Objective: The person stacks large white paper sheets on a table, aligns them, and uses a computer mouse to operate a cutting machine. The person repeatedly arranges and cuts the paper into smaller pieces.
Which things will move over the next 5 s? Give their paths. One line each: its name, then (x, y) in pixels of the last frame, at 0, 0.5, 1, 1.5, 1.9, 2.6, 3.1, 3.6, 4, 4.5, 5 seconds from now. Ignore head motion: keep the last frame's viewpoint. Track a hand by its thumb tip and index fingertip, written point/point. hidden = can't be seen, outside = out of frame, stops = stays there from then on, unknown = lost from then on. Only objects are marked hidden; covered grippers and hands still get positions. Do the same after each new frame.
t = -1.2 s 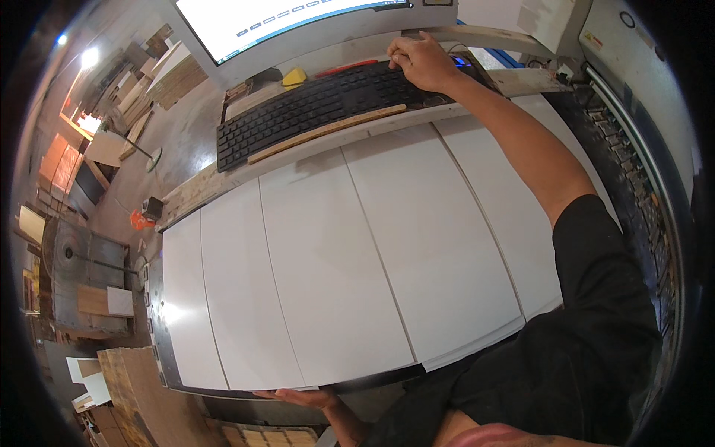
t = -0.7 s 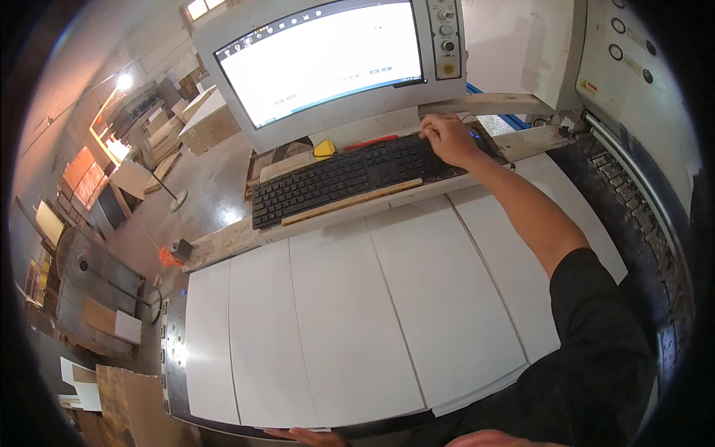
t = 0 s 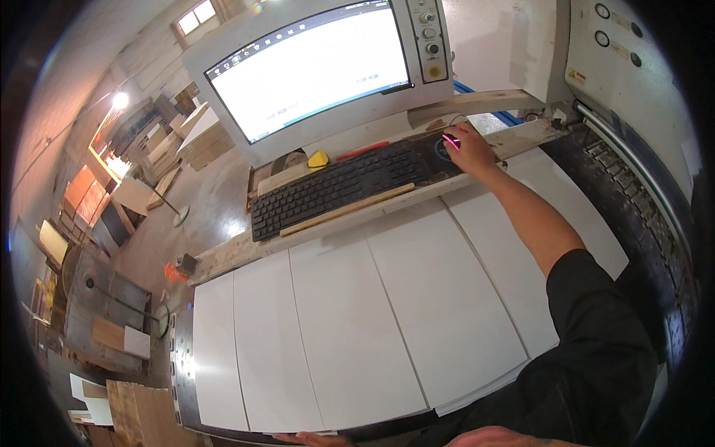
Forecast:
right hand: (447, 144)/(447, 130) (449, 144)/(448, 132) (448, 140)/(448, 124) (397, 157)/(393, 155) (392, 156)/(389, 155) (409, 144)/(404, 144) (391, 143)/(387, 144) (428, 141)/(426, 130) (449, 146)/(450, 130) stops

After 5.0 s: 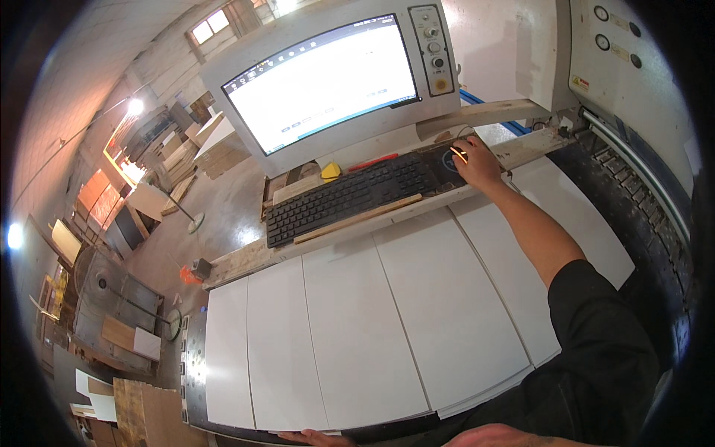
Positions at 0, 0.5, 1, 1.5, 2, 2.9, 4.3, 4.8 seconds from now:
right hand: (457, 159)/(457, 142) (456, 159)/(456, 143) (456, 158)/(457, 143) (457, 157)/(457, 141) (457, 157)/(458, 141) (427, 153)/(425, 151) (404, 172)/(402, 172) (421, 172)/(420, 173)

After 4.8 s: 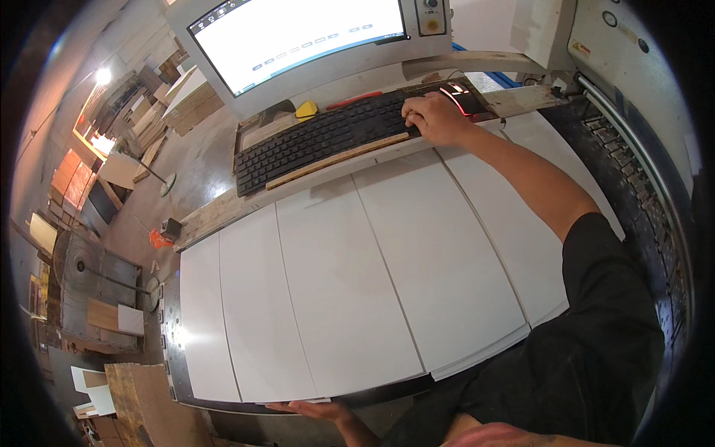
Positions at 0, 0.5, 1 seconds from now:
right hand: (408, 111)/(406, 112) (400, 101)/(396, 100) (400, 104)/(395, 104)

